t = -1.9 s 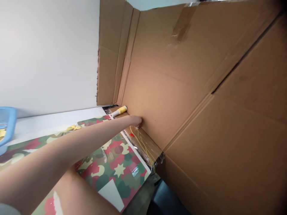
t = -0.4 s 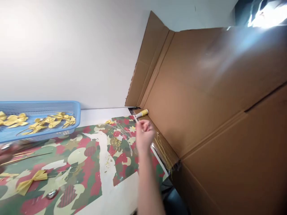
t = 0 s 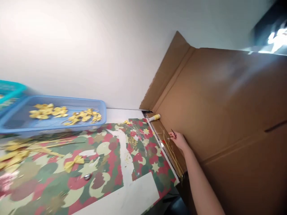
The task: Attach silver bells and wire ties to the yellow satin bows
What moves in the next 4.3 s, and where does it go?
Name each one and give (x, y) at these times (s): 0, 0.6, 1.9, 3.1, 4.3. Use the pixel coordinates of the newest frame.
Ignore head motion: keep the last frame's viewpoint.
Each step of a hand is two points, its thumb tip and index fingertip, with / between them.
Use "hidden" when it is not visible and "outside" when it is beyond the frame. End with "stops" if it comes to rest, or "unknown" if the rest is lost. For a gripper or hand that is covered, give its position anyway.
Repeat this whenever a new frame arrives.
pink-handled thread snips: (174, 134) (166, 127) (79, 160) (63, 175) (79, 167)
small silver bell: hidden (24, 183) (45, 173) (40, 179) (46, 188)
right hand: (173, 139)/(171, 137) (153, 127)/(156, 135) (46, 176)/(67, 176) (53, 180)/(65, 184) (57, 184)/(72, 177)

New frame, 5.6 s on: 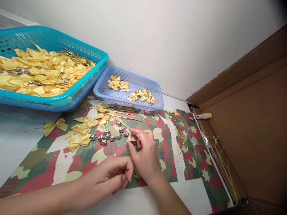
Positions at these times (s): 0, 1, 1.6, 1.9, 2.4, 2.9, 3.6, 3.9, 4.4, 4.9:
pink-handled thread snips: (136, 142) (146, 167) (145, 147) (142, 149) (141, 151) (152, 152) (141, 151) (142, 147) (139, 151) (152, 148)
small silver bell: hidden (126, 147) (126, 148) (127, 149) (127, 150) (126, 157) (125, 155) (123, 149) (121, 150) (122, 153)
left hand: (127, 181)/(125, 185) (130, 148)/(134, 149) (129, 149)/(131, 142) (129, 153)/(130, 146) (131, 153)/(128, 151) (132, 162)/(129, 155) (131, 159)/(128, 153) (127, 140)/(127, 156) (125, 142)/(119, 156) (127, 153)/(118, 169)
right hand: (131, 142)/(129, 141) (132, 148)/(142, 166) (139, 148)/(141, 148) (135, 150)/(136, 146) (134, 150)/(136, 148) (137, 157)/(147, 155) (135, 155)/(140, 154) (135, 147)/(143, 150) (133, 152)/(139, 153) (123, 164)/(145, 156)

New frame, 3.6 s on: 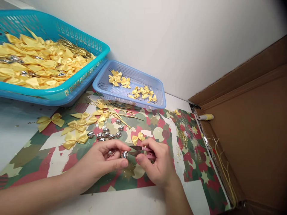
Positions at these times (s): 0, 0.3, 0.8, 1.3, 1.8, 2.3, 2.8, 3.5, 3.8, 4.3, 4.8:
pink-handled thread snips: (142, 152) (143, 148) (139, 151) (153, 150) (151, 147) (147, 148) (151, 147) (150, 146) (144, 140) (145, 149) (140, 157)
small silver bell: (125, 155) (122, 149) (121, 150) (122, 153) (123, 156) (124, 159) (124, 158) (124, 153) (124, 149) (122, 152) (123, 152)
left hand: (130, 160)/(128, 153) (128, 140)/(126, 156) (125, 141)/(118, 156) (127, 154)/(117, 170) (127, 151)/(116, 168) (128, 149)/(120, 167) (127, 149)/(118, 165) (127, 143)/(120, 153) (127, 141)/(126, 149) (129, 152)/(117, 152) (128, 153)/(117, 154)
right hand: (135, 156)/(140, 155) (136, 148)/(143, 151) (133, 153)/(139, 154) (122, 166)/(146, 157) (117, 170)/(140, 158) (116, 170)/(138, 156) (118, 172)/(139, 156) (129, 152)/(143, 152) (145, 141)/(143, 149) (139, 154)/(142, 149) (136, 161)/(136, 158)

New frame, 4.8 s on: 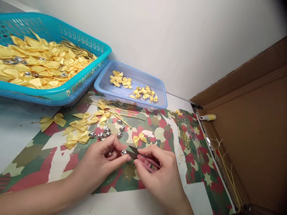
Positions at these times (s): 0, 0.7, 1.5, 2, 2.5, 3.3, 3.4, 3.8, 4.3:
pink-handled thread snips: (141, 157) (141, 160) (141, 160) (152, 153) (149, 142) (142, 144) (141, 144) (139, 146) (137, 147)
small silver bell: (124, 152) (126, 156) (126, 156) (119, 139) hidden hidden hidden hidden hidden
small silver bell: hidden hidden hidden hidden hidden (112, 128) (113, 129) (108, 122) hidden
left hand: (129, 154)/(118, 155) (128, 156)/(119, 162) (126, 156)/(119, 163) (116, 140)/(112, 144) (96, 120)/(96, 121) (113, 128)/(118, 128) (113, 129)/(119, 130) (104, 123)/(107, 124) (97, 138)/(100, 141)
right hand: (137, 161)/(137, 158) (141, 165)/(138, 164) (140, 164)/(136, 161) (146, 156)/(148, 151) (144, 143)/(146, 140) (137, 146)/(139, 142) (136, 147)/(139, 143) (134, 149)/(136, 144) (134, 151)/(135, 145)

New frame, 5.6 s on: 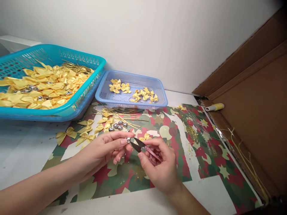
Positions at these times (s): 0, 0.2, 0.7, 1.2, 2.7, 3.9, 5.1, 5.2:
pink-handled thread snips: (144, 149) (145, 148) (143, 153) (143, 153) (145, 175) (149, 164) (146, 150) (146, 150)
small silver bell: (128, 140) (128, 139) (128, 145) (128, 147) (130, 158) stops
left hand: (131, 140)/(135, 136) (129, 139)/(133, 136) (127, 146)/(134, 143) (128, 151)/(134, 144) (131, 161)/(140, 160) (131, 159)/(139, 155) (133, 157)/(130, 160) (132, 157)/(129, 161)
right hand: (140, 155)/(142, 147) (141, 154)/(142, 147) (139, 158)/(141, 152) (137, 161)/(141, 153) (137, 161)/(135, 168) (137, 162)/(136, 160) (136, 154)/(137, 159) (136, 154)/(137, 158)

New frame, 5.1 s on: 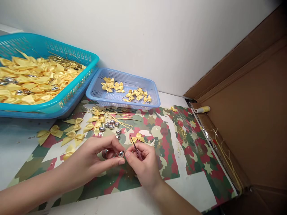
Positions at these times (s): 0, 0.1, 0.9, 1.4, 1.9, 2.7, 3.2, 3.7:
pink-handled thread snips: (137, 149) (137, 149) (135, 149) (137, 147) (143, 141) (135, 146) (136, 147) (135, 149)
left hand: (124, 156)/(121, 159) (123, 157)/(120, 160) (120, 157)/(117, 161) (118, 148)/(113, 148) (108, 154)/(109, 155) (120, 141)/(120, 136) (121, 142)/(122, 138) (121, 147)/(122, 141)
right hand: (127, 153)/(128, 158) (127, 153)/(128, 158) (124, 155)/(131, 159) (128, 150)/(131, 157) (131, 142)/(135, 143) (128, 151)/(134, 153) (128, 153)/(135, 154) (128, 154)/(136, 157)

